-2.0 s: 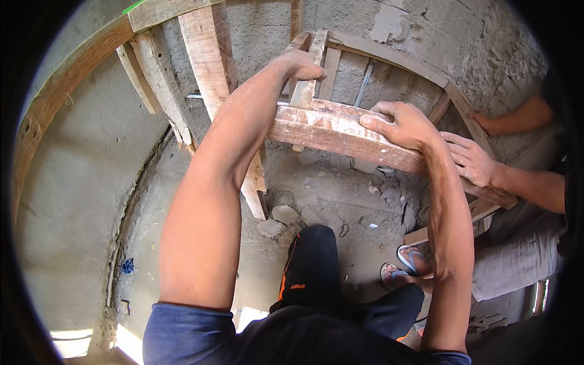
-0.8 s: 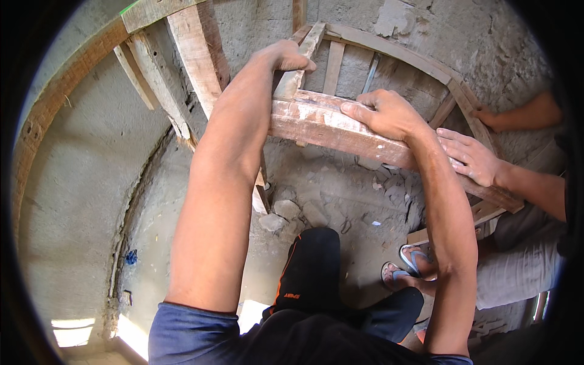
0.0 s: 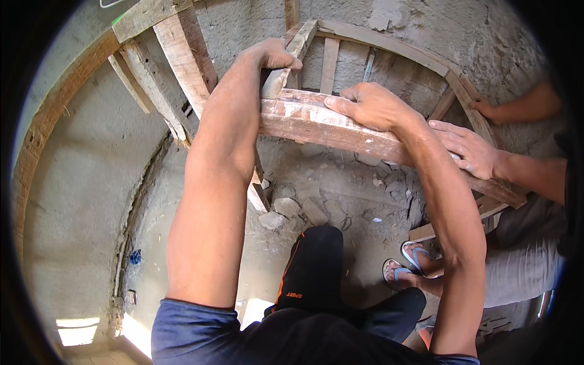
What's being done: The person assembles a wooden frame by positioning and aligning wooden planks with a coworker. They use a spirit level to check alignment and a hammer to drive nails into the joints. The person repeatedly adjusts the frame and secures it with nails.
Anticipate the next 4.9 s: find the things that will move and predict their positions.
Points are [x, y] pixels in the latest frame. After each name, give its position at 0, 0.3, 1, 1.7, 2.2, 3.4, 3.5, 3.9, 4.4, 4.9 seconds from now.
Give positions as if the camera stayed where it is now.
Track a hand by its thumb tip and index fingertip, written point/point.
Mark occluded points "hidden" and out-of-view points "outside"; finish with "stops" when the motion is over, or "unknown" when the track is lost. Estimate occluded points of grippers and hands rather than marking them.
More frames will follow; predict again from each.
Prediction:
small rectangular wooden frame: [347, 114] [346, 116] [346, 114] [386, 124] [386, 118] [388, 122] [393, 124] [392, 124] [395, 125] [396, 126]
left hand: [295, 68]/[286, 60] [296, 68]/[285, 60] [303, 65]/[285, 59] [286, 60]/[280, 50] [282, 57]/[276, 56] [291, 63]/[278, 59] stops

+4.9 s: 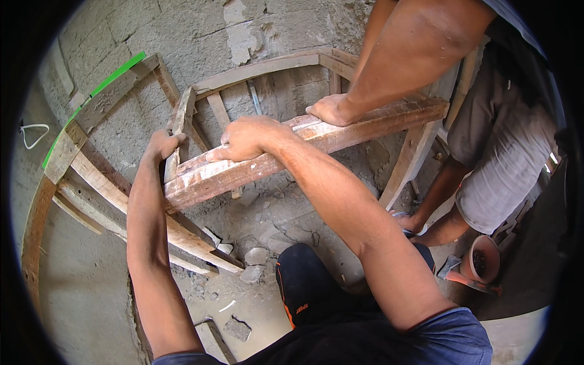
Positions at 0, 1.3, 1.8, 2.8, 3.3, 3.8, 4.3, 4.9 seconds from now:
small rectangular wooden frame: [290, 135] [290, 134] [290, 134] [256, 149] [255, 149] [264, 147] [263, 148] [279, 143]
right hand: [215, 159]/[232, 149] [217, 159]/[233, 149] [214, 158]/[234, 148] [219, 155]/[241, 142] [217, 155]/[239, 142] [215, 157]/[237, 146] [217, 156]/[238, 148] [214, 159]/[235, 151]

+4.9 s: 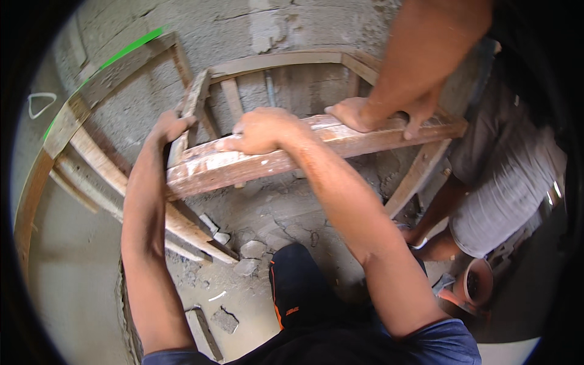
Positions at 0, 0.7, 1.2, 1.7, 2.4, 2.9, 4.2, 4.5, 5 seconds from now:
small rectangular wooden frame: [292, 139] [295, 139] [273, 143] [276, 142] [276, 142] [276, 141] [310, 122] [333, 118] [318, 106]
left hand: [194, 121]/[185, 121] [193, 122]/[182, 125] [198, 121]/[187, 119] [198, 120]/[186, 120] [198, 120]/[186, 116] [198, 118]/[186, 118] [231, 138]/[223, 134] [237, 159]/[233, 138] [219, 150]/[216, 131]
right hand: [223, 149]/[246, 142] [223, 148]/[244, 141] [224, 148]/[247, 141] [229, 146]/[249, 140] [225, 147]/[249, 140] [224, 147]/[246, 140] [365, 202]/[369, 195] [452, 272]/[449, 273] [483, 279]/[479, 281]

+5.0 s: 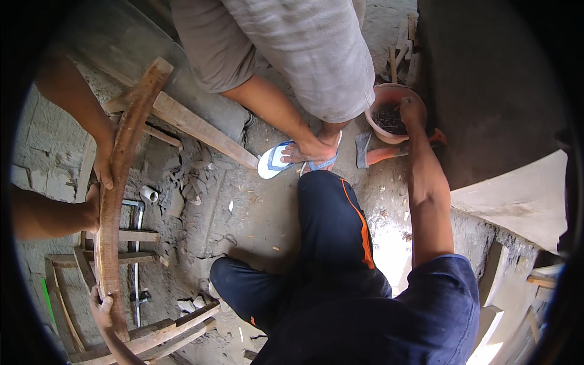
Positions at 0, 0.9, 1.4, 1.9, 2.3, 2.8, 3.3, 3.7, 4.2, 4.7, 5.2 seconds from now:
small rectangular wooden frame: [109, 196] [105, 203] [105, 206] [112, 212] [110, 206] [105, 206] [104, 211] [105, 213] [108, 209] [115, 224] [107, 255]
left hand: [109, 299]/[102, 285] [109, 303]/[101, 287] [109, 301]/[101, 287] [110, 299]/[101, 284] [109, 301]/[102, 284] [107, 304]/[99, 288] [108, 305]/[100, 289] [108, 304]/[100, 289] [109, 303]/[101, 288] [116, 295]/[107, 285] [122, 295]/[107, 283]
right hand: [402, 100]/[401, 105] [391, 113]/[389, 114] [396, 102]/[397, 105] [401, 92]/[402, 95] [411, 87]/[412, 86] [388, 112]/[388, 106] [382, 111]/[379, 111] [380, 110]/[379, 111] [396, 91]/[398, 93] [400, 88]/[398, 94] [392, 147]/[391, 153]

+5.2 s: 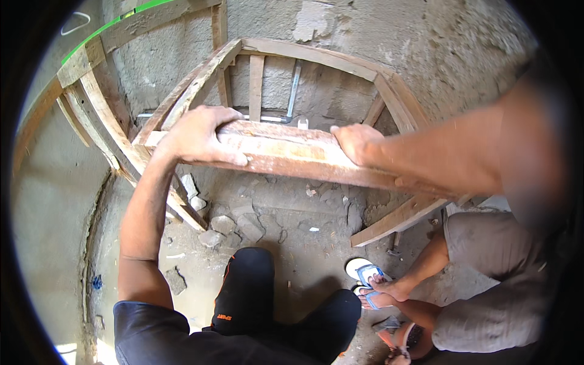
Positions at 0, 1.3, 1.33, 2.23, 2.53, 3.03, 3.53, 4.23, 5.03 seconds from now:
small rectangular wooden frame: [297, 146] [271, 145] stops
handful of metal nails: hidden outside outside [132, 208] [142, 231] [124, 222] [126, 217] [125, 189] [109, 233]
left hand: [241, 167]/[236, 124] outside outside [168, 137]/[136, 198] [169, 158]/[129, 218] [163, 175]/[143, 208] [169, 189]/[173, 204] [161, 168]/[146, 196] [136, 260]/[176, 238]
right hand: [401, 348]/[397, 349] outside outside [202, 239]/[207, 227] [227, 321]/[228, 317] [156, 207]/[175, 224] [110, 152]/[138, 170] [98, 182]/[135, 181] [74, 242]/[126, 151]

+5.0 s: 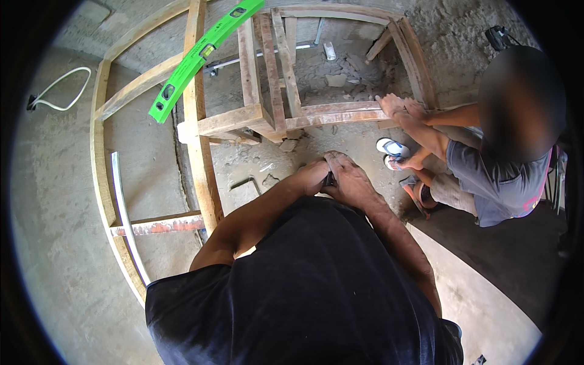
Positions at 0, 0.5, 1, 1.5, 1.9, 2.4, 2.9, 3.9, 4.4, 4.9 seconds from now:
handful of metal nails: [328, 179] [326, 176] [301, 154] [234, 91] [241, 88] [248, 86] stops
left hand: [339, 181]/[344, 168] [337, 160]/[344, 161] [309, 141]/[311, 139] [238, 86]/[241, 80] [246, 86]/[245, 79] stops
right hand: [325, 190]/[328, 153] [323, 185]/[322, 151] [346, 176]/[355, 155] [379, 215]/[380, 216] [369, 195]/[368, 197] [336, 124]/[336, 124] [314, 111]/[310, 111] stops

